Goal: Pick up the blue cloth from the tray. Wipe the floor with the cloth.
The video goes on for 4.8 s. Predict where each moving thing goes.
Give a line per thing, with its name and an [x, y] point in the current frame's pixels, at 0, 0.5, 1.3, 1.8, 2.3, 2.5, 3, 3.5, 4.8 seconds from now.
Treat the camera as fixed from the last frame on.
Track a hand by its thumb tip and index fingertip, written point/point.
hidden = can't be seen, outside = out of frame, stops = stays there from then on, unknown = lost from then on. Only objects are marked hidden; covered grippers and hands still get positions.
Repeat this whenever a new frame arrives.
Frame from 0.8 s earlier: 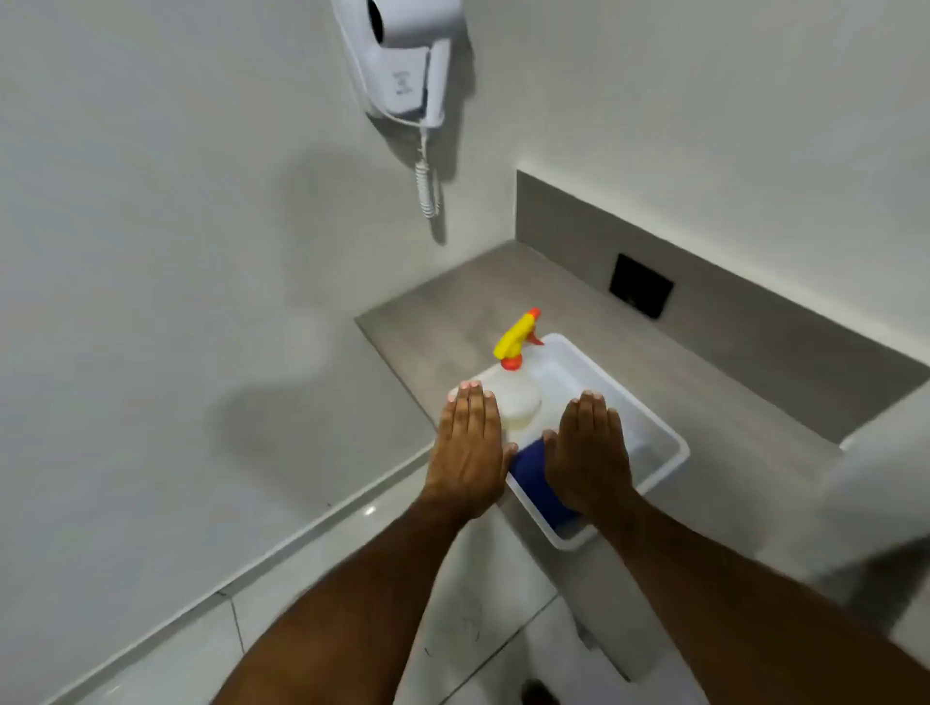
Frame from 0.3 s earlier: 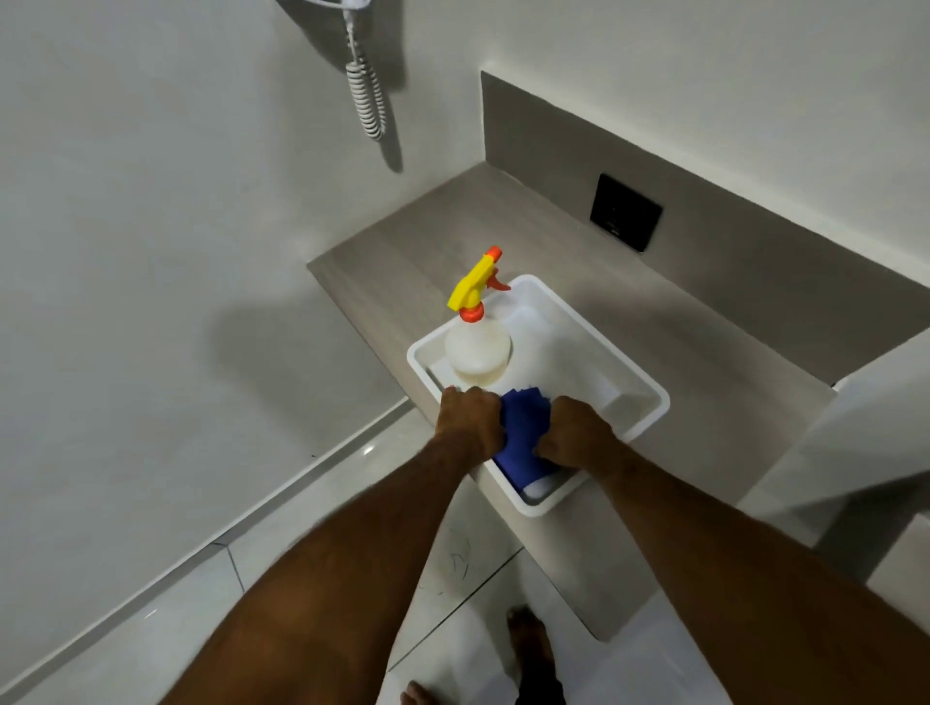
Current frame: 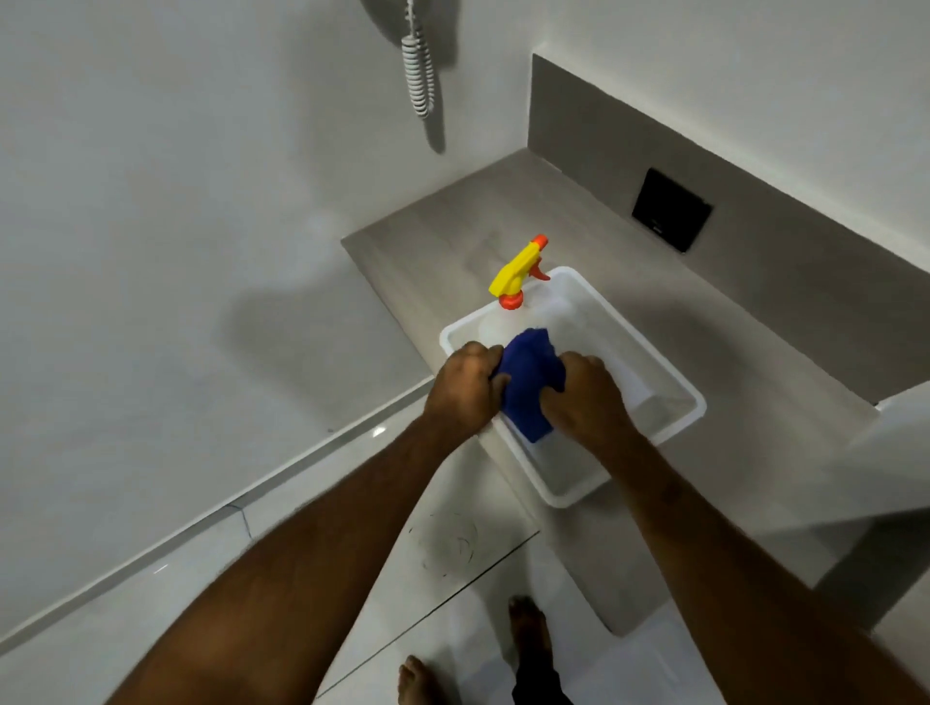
blue cloth: [529, 381] [360, 463] [468, 544] [451, 499] [430, 544] [487, 545] [489, 511] [473, 508] [424, 566]
left hand: [507, 372]/[503, 368] [337, 488]/[310, 462] [422, 588]/[403, 555] [420, 587]/[388, 546] [421, 589]/[389, 550] [422, 593]/[388, 552] [419, 590]/[385, 552] [420, 590]/[385, 552] [414, 566]/[409, 566]
right hand: [544, 392]/[553, 383] [377, 463]/[383, 454] [477, 546]/[486, 537] [436, 507]/[442, 489] [421, 570]/[409, 551] [487, 564]/[471, 549] [478, 516]/[481, 497] [469, 525]/[461, 506] [428, 574]/[439, 551]

